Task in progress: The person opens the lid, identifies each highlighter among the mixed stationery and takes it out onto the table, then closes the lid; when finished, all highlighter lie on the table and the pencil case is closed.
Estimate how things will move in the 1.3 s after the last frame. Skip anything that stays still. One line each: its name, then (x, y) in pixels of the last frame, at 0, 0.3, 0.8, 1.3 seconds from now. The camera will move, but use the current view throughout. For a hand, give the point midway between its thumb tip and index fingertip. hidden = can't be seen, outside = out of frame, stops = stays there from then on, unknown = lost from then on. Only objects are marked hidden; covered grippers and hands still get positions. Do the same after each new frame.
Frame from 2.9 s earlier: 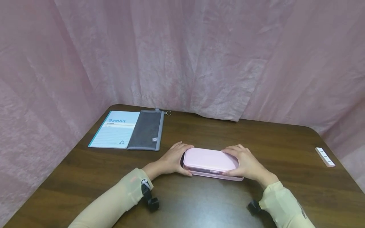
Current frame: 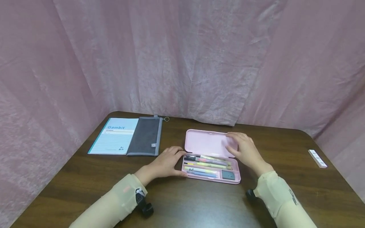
right hand: (223, 141) (221, 144) (219, 148) (219, 146)

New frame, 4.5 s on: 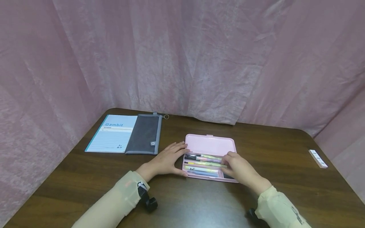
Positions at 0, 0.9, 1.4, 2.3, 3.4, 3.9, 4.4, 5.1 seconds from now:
yellow-green highlighter: (212, 159) (212, 160) (211, 160) (228, 153) (252, 153) (255, 156) stops
right hand: (220, 168) (219, 166) (219, 167) (236, 156) (258, 157) (261, 160) (260, 161) (261, 157)

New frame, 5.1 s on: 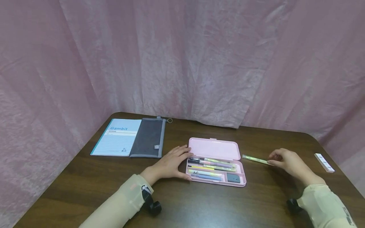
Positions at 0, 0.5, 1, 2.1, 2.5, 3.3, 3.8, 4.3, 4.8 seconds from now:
pink-purple highlighter: (219, 164) (219, 164) (219, 164) (219, 164) (218, 164) (219, 163) (224, 159) (237, 155) (253, 154)
right hand: (265, 161) (264, 154) (255, 154) (227, 167) (226, 167) (227, 166) (235, 162) (248, 158) (262, 157)

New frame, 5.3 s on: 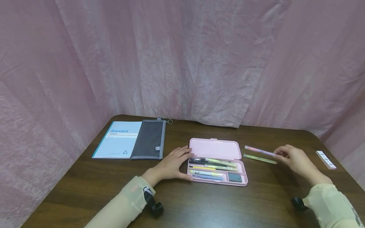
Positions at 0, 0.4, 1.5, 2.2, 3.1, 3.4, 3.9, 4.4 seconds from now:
right hand: (271, 156) (272, 158) (272, 158) (273, 146) (249, 151) (239, 157) (230, 163) (227, 165)

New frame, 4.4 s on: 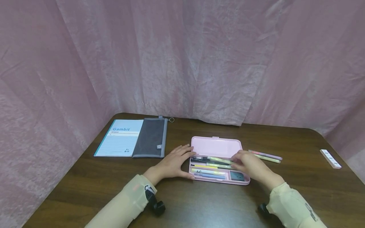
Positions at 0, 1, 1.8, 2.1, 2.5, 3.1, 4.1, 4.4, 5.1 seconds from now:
pale green highlighter: (221, 160) (222, 163) (230, 159) (236, 156) (245, 154) (255, 156) (261, 160) stops
right hand: (229, 164) (228, 165) (237, 161) (242, 158) (250, 156) (260, 157) (266, 163) stops

